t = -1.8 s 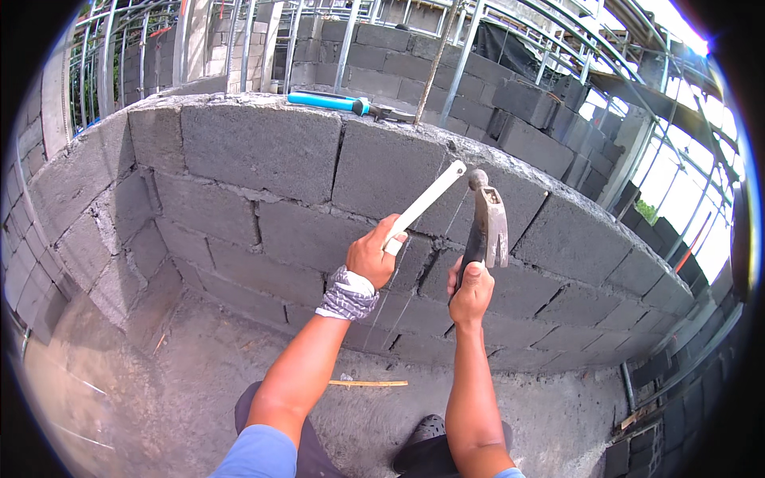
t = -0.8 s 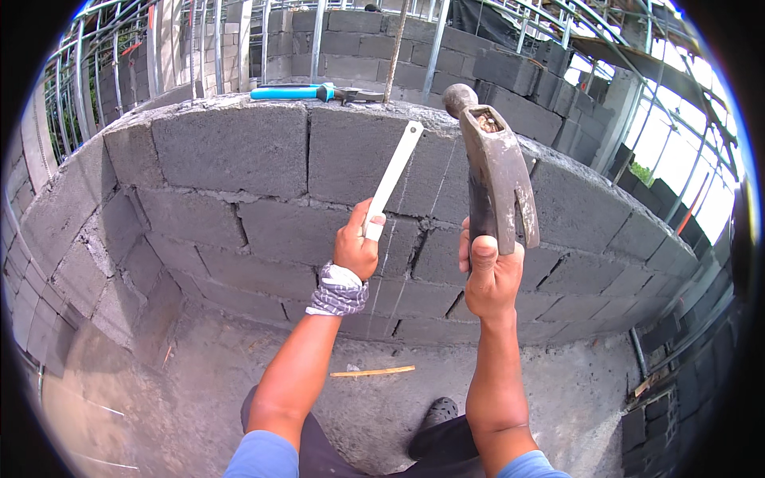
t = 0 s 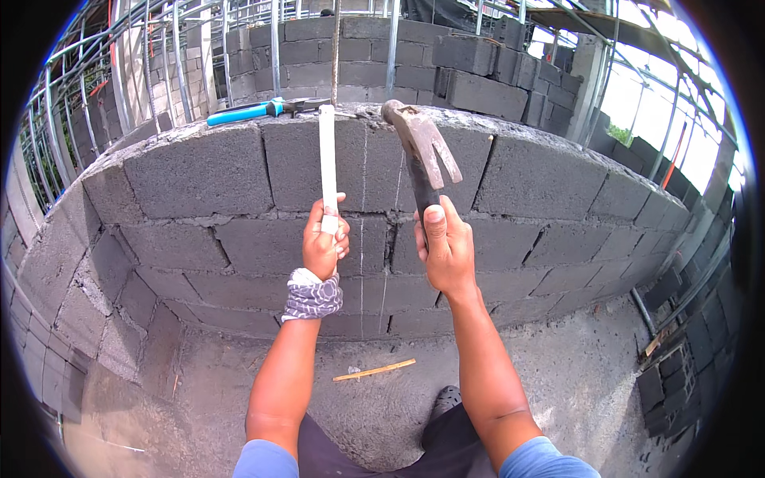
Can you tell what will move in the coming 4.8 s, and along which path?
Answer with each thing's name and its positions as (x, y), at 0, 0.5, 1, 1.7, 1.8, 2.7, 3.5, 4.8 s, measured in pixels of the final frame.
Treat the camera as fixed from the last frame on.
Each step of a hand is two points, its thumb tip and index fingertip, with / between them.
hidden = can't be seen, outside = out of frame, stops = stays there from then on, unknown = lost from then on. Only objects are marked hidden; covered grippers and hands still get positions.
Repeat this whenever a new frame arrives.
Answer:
claw hammer with black grip: (423, 179) (477, 167) (450, 206) (442, 201) (417, 190) (470, 219) (426, 189) (469, 188)
white plastic pipe with nail through its tip: (327, 167) (376, 189) (379, 185) (376, 186) (373, 195) (380, 189) (373, 186) (378, 183)
left hand: (337, 214)/(342, 197) (353, 223)/(347, 200) (358, 223)/(351, 201) (358, 222)/(350, 200) (360, 223)/(352, 201) (359, 226)/(352, 204) (352, 219)/(345, 196) (365, 223)/(354, 204)
right hand: (429, 205)/(422, 222) (482, 210)/(445, 214) (441, 244)/(414, 235) (438, 244)/(413, 246) (422, 224)/(407, 246) (457, 267)/(423, 244) (430, 226)/(411, 241) (459, 243)/(426, 232)

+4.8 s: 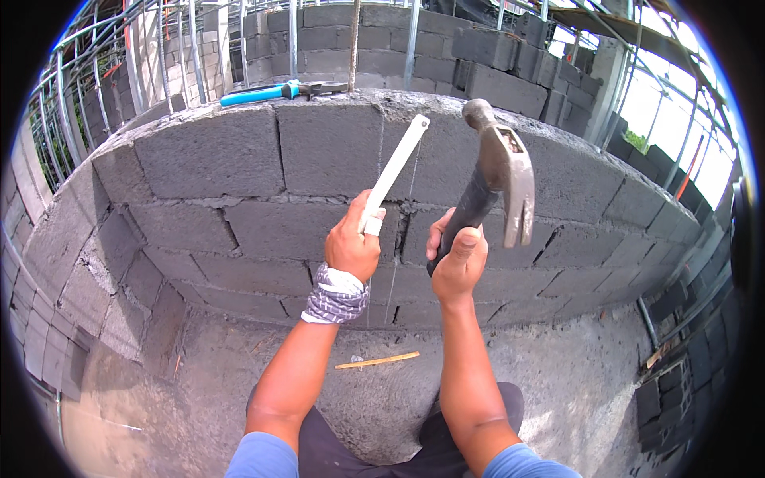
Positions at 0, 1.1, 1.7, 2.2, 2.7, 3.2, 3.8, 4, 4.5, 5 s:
claw hammer with black grip: (488, 182) (421, 193) (501, 204) (486, 205) (453, 189) (464, 189) (462, 196) (452, 195) (445, 189) (460, 190)
white plastic pipe with nail through its tip: (393, 171) (366, 161) (397, 178) (396, 175) (393, 174) (393, 173) (393, 173) (392, 172) (391, 172) (379, 161)
left hand: (378, 211)/(368, 191) (350, 203)/(345, 182) (371, 211)/(365, 192) (374, 207)/(367, 189) stops
right hand: (475, 238)/(441, 224) (423, 229)/(402, 231) (492, 250)/(450, 231) (472, 252)/(438, 235) (450, 222)/(429, 236) (460, 227)/(434, 235) (454, 238)/(428, 240) (450, 233)/(428, 238) (444, 222)/(418, 235) (456, 225)/(422, 233)

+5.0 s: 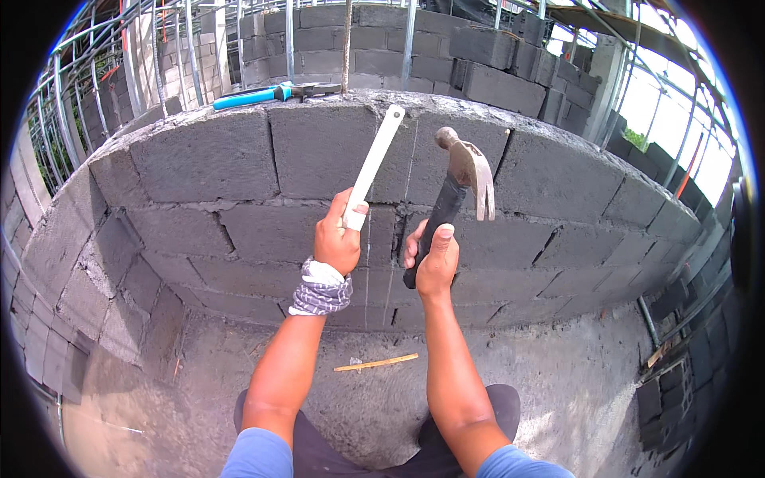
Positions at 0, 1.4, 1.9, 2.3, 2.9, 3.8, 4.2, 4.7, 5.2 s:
claw hammer with black grip: (455, 191) (426, 191) (435, 212) (423, 188) (445, 215) (494, 199) (514, 190) (549, 198) (530, 170)
white plastic pipe with nail through its tip: (373, 163) (374, 181) (375, 180) (372, 178) (376, 178) (360, 164) (351, 112) (328, 140) (335, 113)
left hand: (364, 207)/(359, 192) (359, 214)/(353, 198) (359, 214)/(353, 198) (361, 214)/(354, 198) (359, 211)/(349, 192) (336, 209)/(340, 202) (300, 124)/(298, 119) (300, 176)/(294, 175) (300, 145)/(291, 141)
right hand: (451, 227)/(418, 235) (425, 227)/(413, 247) (427, 247)/(411, 242) (427, 226)/(410, 237) (432, 253)/(412, 237) (480, 253)/(434, 235) (507, 251)/(447, 231) (544, 256)/(478, 231) (530, 227)/(469, 219)

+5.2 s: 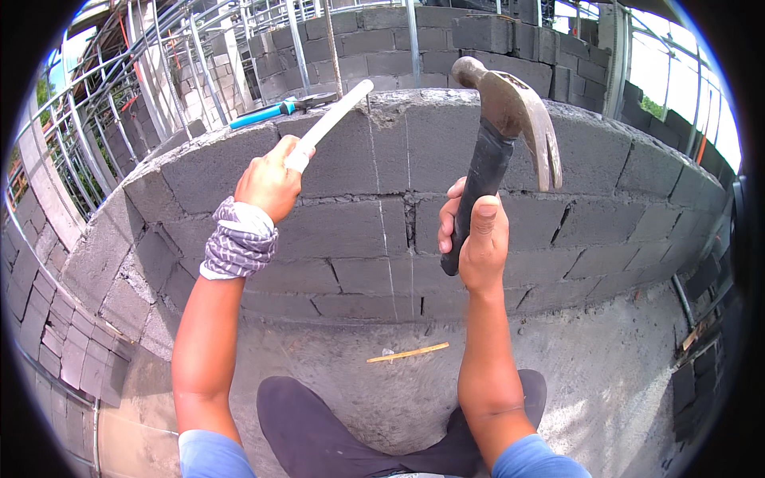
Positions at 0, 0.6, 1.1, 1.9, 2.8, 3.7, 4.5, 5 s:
claw hammer with black grip: (495, 141) (389, 61) (394, 73) (408, 52) (434, 118) (415, 44) (430, 50) (442, 33)
white plastic pipe with nail through its tip: (331, 119) (335, 131) (338, 128) (333, 129) (333, 122) (337, 115) (355, 118) (363, 116)
left hand: (304, 150)/(298, 148) (319, 167)/(314, 161) (317, 162)/(310, 157) (314, 159)/(308, 156) (311, 160)/(316, 160) (313, 144)/(309, 144) (328, 150)/(325, 145) (337, 147)/(335, 146)
right hand: (495, 192)/(450, 195) (397, 68)/(431, 104) (396, 71)/(434, 100) (408, 62)/(428, 90) (444, 133)/(448, 160) (405, 60)/(431, 58) (428, 67)/(453, 63) (427, 47)/(456, 38)

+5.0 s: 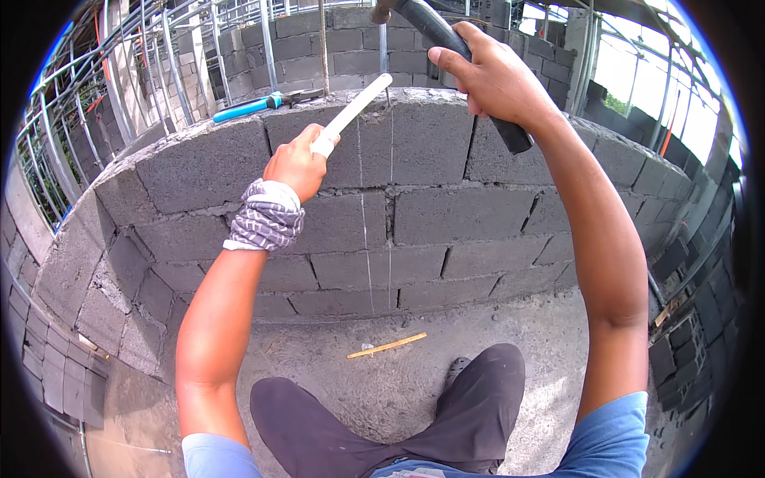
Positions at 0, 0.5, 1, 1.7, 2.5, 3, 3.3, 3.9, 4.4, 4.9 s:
claw hammer with black grip: (440, 38) (430, 39) (421, 96) (415, 142) (409, 147) (436, 144) (425, 154) (429, 138) (437, 138) (411, 146)
white plastic pipe with nail through its tip: (351, 111) (345, 117) (339, 119) (327, 277) (329, 281) (333, 281) (336, 281) (332, 282) stops
left hand: (326, 141)/(321, 141) (327, 145)/(320, 147) (323, 148)/(317, 148) (312, 290)/(305, 284) (316, 299)/(310, 296) stops
right hand: (428, 50)/(450, 44) (426, 61)/(445, 50) (423, 116)/(439, 113) (407, 160)/(420, 152) (403, 170)/(420, 156) (420, 170)/(434, 162) (411, 173)/(427, 162) (411, 168)/(426, 166) (414, 166)/(428, 158) (404, 170)/(421, 163)

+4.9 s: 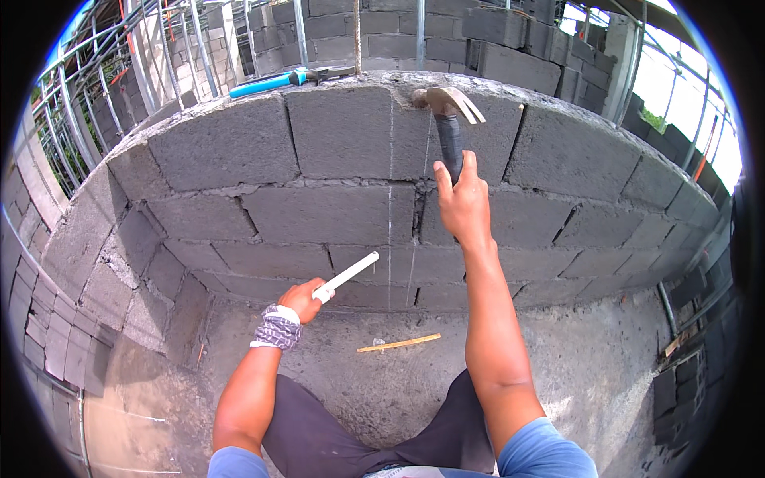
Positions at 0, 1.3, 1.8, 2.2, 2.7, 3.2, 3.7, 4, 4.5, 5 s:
claw hammer with black grip: (449, 139) (510, 120) (483, 97) (481, 105) (490, 108) (473, 125) (493, 222) (477, 243) stops
white plastic pipe with nail through its tip: (347, 275) (392, 131) (396, 131) (394, 133) (391, 134) (398, 147) (374, 122) (366, 131) (378, 123) (359, 115)
left hand: (333, 292)/(326, 289) (380, 172)/(386, 165) (378, 168)/(375, 160) (376, 168)/(373, 158) (373, 168)/(365, 149) (366, 174)/(363, 149) (365, 164)/(374, 157) (352, 163)/(360, 171) (360, 158)/(366, 169) (346, 149)/(358, 159)
right hand: (439, 165)/(459, 159) (483, 159)/(500, 141) (496, 125)/(506, 96) (496, 139)/(508, 118) (493, 138)/(507, 112) (489, 150)/(503, 135) (476, 240)/(483, 241) (466, 260)/(471, 264) stops

